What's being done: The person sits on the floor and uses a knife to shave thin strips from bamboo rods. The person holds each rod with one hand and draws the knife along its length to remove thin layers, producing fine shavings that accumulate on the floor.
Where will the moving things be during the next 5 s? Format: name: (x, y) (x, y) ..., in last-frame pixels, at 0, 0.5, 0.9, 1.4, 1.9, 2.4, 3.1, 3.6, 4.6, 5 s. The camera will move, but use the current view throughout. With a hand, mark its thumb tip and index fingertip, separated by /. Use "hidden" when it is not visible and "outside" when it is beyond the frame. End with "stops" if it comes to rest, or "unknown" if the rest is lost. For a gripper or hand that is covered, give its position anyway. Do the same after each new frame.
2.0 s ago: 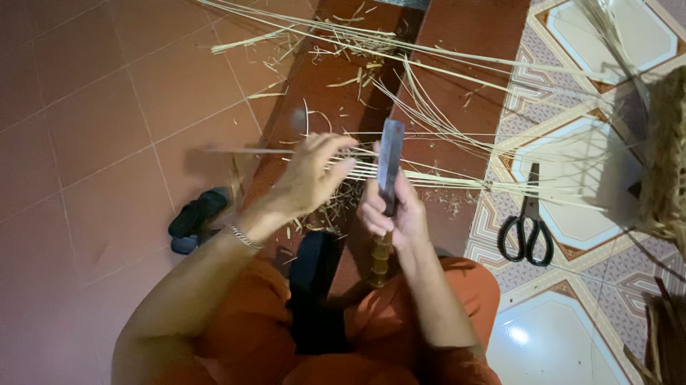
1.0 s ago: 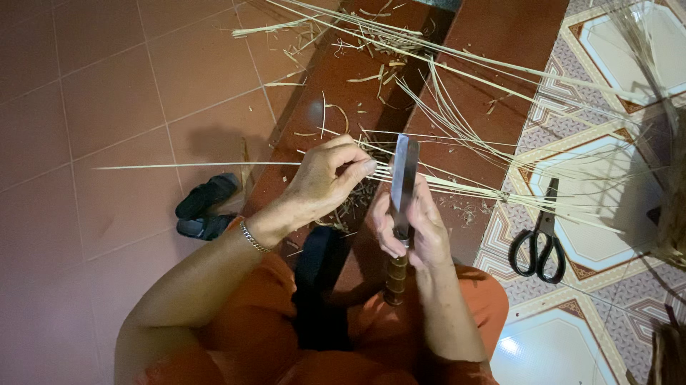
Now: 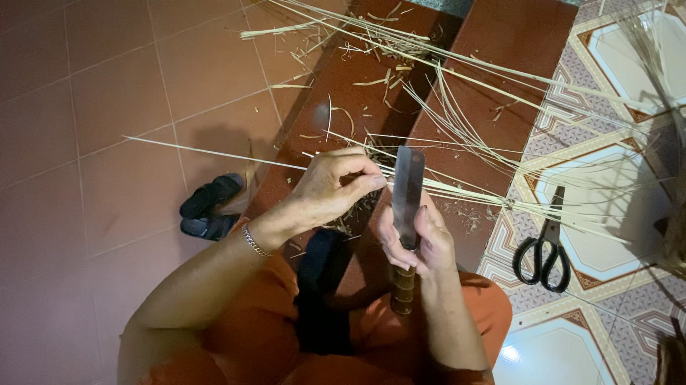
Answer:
broad steel knife with bamboo handle: (405, 221) (404, 220) (402, 220) (400, 221) (397, 221) (402, 221) (398, 220) (399, 211) (391, 211) (388, 211)
long thin bamboo strip: (258, 160) (264, 165) (265, 167) (255, 159) (260, 169) (260, 164) (271, 180) (277, 178) (260, 172) (268, 177)
left hand: (384, 183)/(380, 181) (382, 181)/(379, 182) (383, 183)/(380, 184) (382, 185)/(377, 184) (381, 185)/(378, 183) (373, 182)/(367, 186) (382, 183)/(374, 185) (371, 182)/(367, 179) (370, 182)/(363, 184) (369, 184)/(364, 187)
right hand: (427, 209)/(392, 181) (427, 208)/(389, 179) (424, 208)/(388, 182) (421, 207)/(389, 181) (416, 203)/(387, 173) (426, 201)/(382, 184) (420, 196)/(380, 188) (422, 188)/(377, 201) (411, 196)/(378, 184) (406, 193)/(378, 186)

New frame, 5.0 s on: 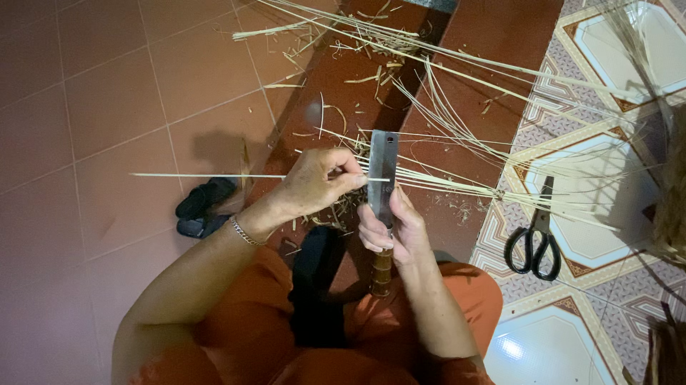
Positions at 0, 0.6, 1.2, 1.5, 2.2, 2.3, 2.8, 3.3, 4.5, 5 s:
broad steel knife with bamboo handle: (381, 206) (391, 205) (387, 205) (381, 203) (406, 296) hidden hidden hidden (470, 190) (519, 205)
long thin bamboo strip: (259, 176) (262, 168) (256, 177) (260, 179) (315, 207) (313, 209) (337, 207) (306, 222) (332, 195) (348, 197)
left hand: (361, 180)/(356, 183) (363, 175)/(354, 182) (364, 177)/(358, 183) (366, 177)/(360, 182) (371, 276)/(365, 274) (379, 285)/(373, 283) (399, 283)/(394, 277) (397, 282)/(392, 272) (368, 210)/(368, 214) (361, 203)/(359, 197)
right hand: (397, 188)/(370, 182) (409, 185)/(368, 180) (406, 183)/(368, 182) (401, 185)/(372, 185) (439, 303)/(389, 294) (446, 325)/(406, 319) (492, 322)/(442, 317) unknown

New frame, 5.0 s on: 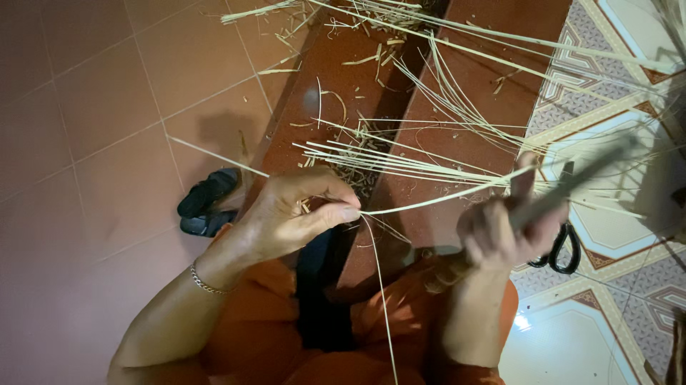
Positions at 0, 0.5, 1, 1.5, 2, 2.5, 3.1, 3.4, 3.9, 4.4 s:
broad steel knife with bamboo handle: (536, 210) (399, 232) (423, 194) (427, 185) (430, 173) (438, 169) (403, 179) (413, 177) (421, 173) (429, 168)
long thin bamboo strip: (343, 207) (355, 207) (352, 180) (350, 169) (360, 153) (377, 146) (438, 137) (407, 140) (404, 136) (405, 132)
left hand: (356, 215)/(355, 208) (364, 214)/(352, 205) (347, 179)/(348, 179) (343, 171)/(342, 171) (329, 151)/(329, 162) (329, 151)/(333, 154) (368, 149)/(366, 148) (367, 146)/(370, 147) (350, 136)/(349, 136) (363, 143)/(356, 139)
right hand: (549, 199)/(504, 173) (426, 233)/(387, 211) (451, 176)/(411, 172) (451, 160)/(415, 158) (453, 146)/(422, 143) (462, 141)/(433, 137) (412, 156)/(392, 156) (429, 148)/(396, 144) (439, 142)/(405, 137) (445, 133)/(413, 134)

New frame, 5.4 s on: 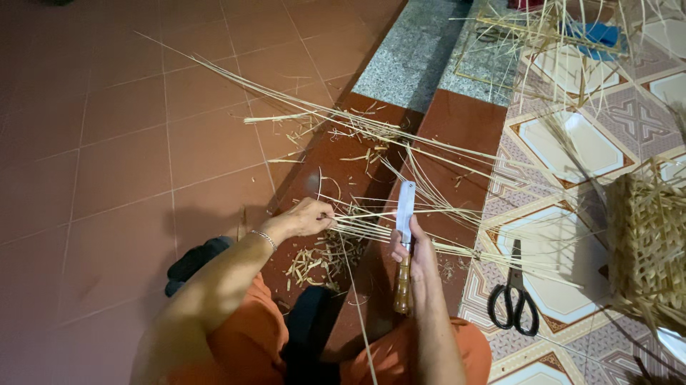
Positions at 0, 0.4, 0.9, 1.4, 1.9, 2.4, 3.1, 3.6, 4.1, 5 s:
broad steel knife with bamboo handle: (404, 242) (408, 238) (408, 235) (385, 244) (384, 247) (381, 250) outside outside outside (420, 288)
long thin bamboo strip: (386, 214) (388, 211) (387, 208) (397, 205) (418, 215) (422, 226) (460, 376) (451, 384) outside (430, 267)
left hand: (333, 221)/(332, 219) (332, 218)/(332, 217) (331, 217)/(331, 215) (345, 228)/(345, 229) (343, 228)/(344, 229) (348, 231)/(344, 233) (329, 293)/(321, 299) (330, 299)/(321, 302) (332, 295)/(327, 295) (333, 255)/(351, 232)
right hand: (415, 216)/(394, 215) (419, 213)/(398, 212) (422, 208)/(401, 207) (397, 222)/(377, 226) (397, 228)/(374, 222) (393, 232)/(361, 227) (384, 358)/(349, 345) (374, 381)/(344, 369) (399, 367)/(367, 352) (445, 285)/(405, 269)

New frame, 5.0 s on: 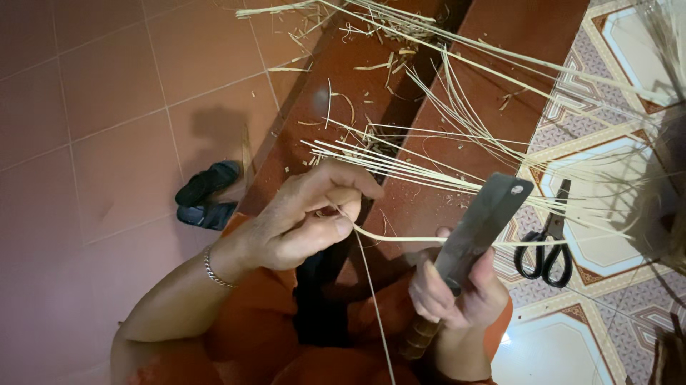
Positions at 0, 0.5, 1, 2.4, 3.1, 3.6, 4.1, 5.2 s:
broad steel knife with bamboo handle: (461, 257) (480, 235) (524, 208) (396, 211) (402, 211) (433, 203) (360, 215) (422, 201)
long thin bamboo strip: (482, 242) (507, 217) (549, 187) (456, 140) (450, 161) (447, 164) (454, 148) (408, 167)
left hand: (345, 224)/(371, 193) (373, 240)/(367, 240) (327, 251)/(314, 257) (371, 191)/(371, 189) (323, 207)/(321, 207) (287, 199)/(284, 200) (334, 195)/(335, 193) (295, 182)/(301, 176)
right hand: (496, 254)/(444, 233) (517, 226)/(470, 206) (547, 195)/(519, 179) (395, 205)/(387, 182) (405, 204)/(398, 187) (436, 191)/(434, 172) (358, 203)/(358, 189) (424, 188)/(429, 172)

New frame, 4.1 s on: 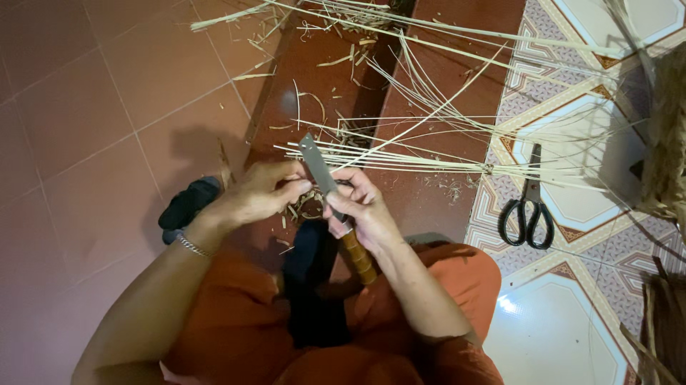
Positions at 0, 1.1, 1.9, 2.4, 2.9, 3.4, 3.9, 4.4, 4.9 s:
broad steel knife with bamboo handle: (334, 203) (394, 181) (394, 183) (424, 173) (407, 181) (395, 181) (373, 189) (384, 189) (357, 197)
long thin bamboo strip: (418, 124) (376, 149) (278, 178) (264, 177) (246, 161) (261, 152) (223, 83) (390, 69) (429, 127)
left hand: (307, 187)/(309, 185) (267, 179)/(273, 173) (285, 181)/(288, 185) (275, 180)/(279, 183) (279, 153)/(279, 150) (301, 145)/(304, 147) (270, 102)/(287, 105) (312, 147)/(324, 143) (331, 171)/(327, 171)
right hand: (331, 192)/(330, 178) (394, 168)/(397, 151) (397, 167)/(399, 150) (433, 157)/(436, 142) (419, 167)/(406, 135) (405, 161)/(397, 131) (381, 170)/(370, 141) (385, 179)/(382, 140) (354, 188)/(351, 164)

